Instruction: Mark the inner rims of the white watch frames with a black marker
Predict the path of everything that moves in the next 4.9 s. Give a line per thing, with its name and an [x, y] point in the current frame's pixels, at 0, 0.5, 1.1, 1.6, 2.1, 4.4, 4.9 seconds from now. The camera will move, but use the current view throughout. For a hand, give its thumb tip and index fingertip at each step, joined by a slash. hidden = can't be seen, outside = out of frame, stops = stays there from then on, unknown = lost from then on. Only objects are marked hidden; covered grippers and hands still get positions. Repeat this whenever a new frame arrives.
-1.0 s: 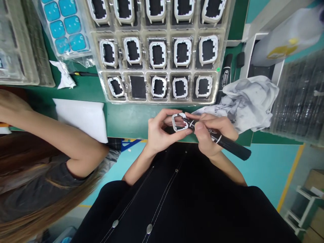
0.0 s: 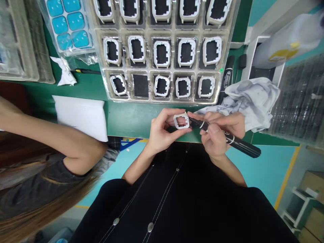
black marker: [226, 136] [224, 138] [226, 135] [224, 135] [223, 135] [220, 130] [223, 133]
white watch frame: [181, 121] [182, 121] [181, 119] [184, 119] [184, 119] [143, 85] [143, 85]
left hand: [170, 133]/[159, 112] [167, 126]/[159, 112] [161, 125]/[158, 107] [166, 126]/[161, 107] [166, 126]/[161, 107] unknown

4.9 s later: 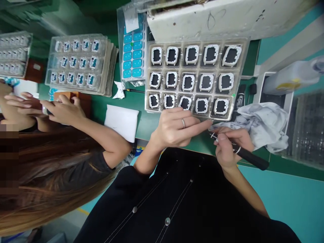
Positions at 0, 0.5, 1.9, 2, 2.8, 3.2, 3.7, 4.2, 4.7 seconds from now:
black marker: [233, 146] [237, 150] [226, 148] [226, 148] [224, 147] [223, 150] stops
white watch frame: [185, 103] [187, 105] [198, 133] stops
left hand: [168, 123]/[189, 123] [160, 105]/[157, 98] [180, 135]/[179, 122] [180, 136]/[178, 122] [180, 136]/[177, 123] [177, 135]/[177, 124] [177, 136]/[176, 124] [183, 139]/[176, 124] [178, 137]/[175, 124]

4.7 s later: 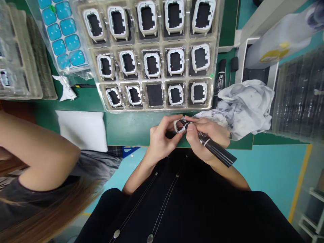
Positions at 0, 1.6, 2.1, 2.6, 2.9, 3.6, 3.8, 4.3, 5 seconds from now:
black marker: [208, 142] [218, 142] [216, 141] [214, 147] [213, 150] [217, 147] [221, 148] [239, 153] [244, 152]
white watch frame: [180, 125] [180, 126] [180, 126] [178, 126] [177, 126] [179, 127] [179, 128] [179, 124] [166, 106]
white watch frame: [176, 94] [176, 94] [176, 94] [176, 94] [176, 94] [176, 94] [176, 94] [176, 94] [187, 95]
left hand: [160, 130]/[156, 116] [167, 138]/[158, 118] [167, 136]/[158, 117] [167, 136]/[153, 119] [167, 139]/[149, 121] [165, 140]/[153, 121] [165, 139]/[154, 121] [163, 135]/[151, 117] [152, 99]/[152, 85]
right hand: [163, 123]/[160, 129] [171, 125]/[173, 135] [169, 124]/[171, 135] unknown

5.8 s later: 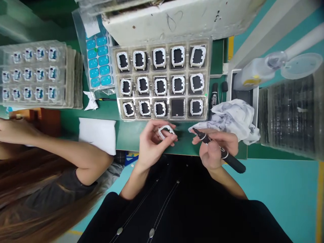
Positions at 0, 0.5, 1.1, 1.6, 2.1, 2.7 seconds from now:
black marker: [219, 150] [203, 149] [196, 146] stops
white watch frame: [166, 133] [176, 131] stops
left hand: [153, 135]/[142, 125] [161, 138]/[154, 123] [158, 135]/[154, 124] stops
right hand: [181, 142]/[185, 135] [161, 139]/[166, 138] [157, 132]/[158, 135] stops

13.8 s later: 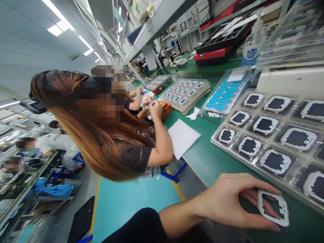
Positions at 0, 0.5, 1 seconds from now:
white watch frame: [273, 207] [280, 211] [289, 236]
left hand: outside/[254, 191] [257, 234]/[242, 186] [252, 231]/[252, 198]

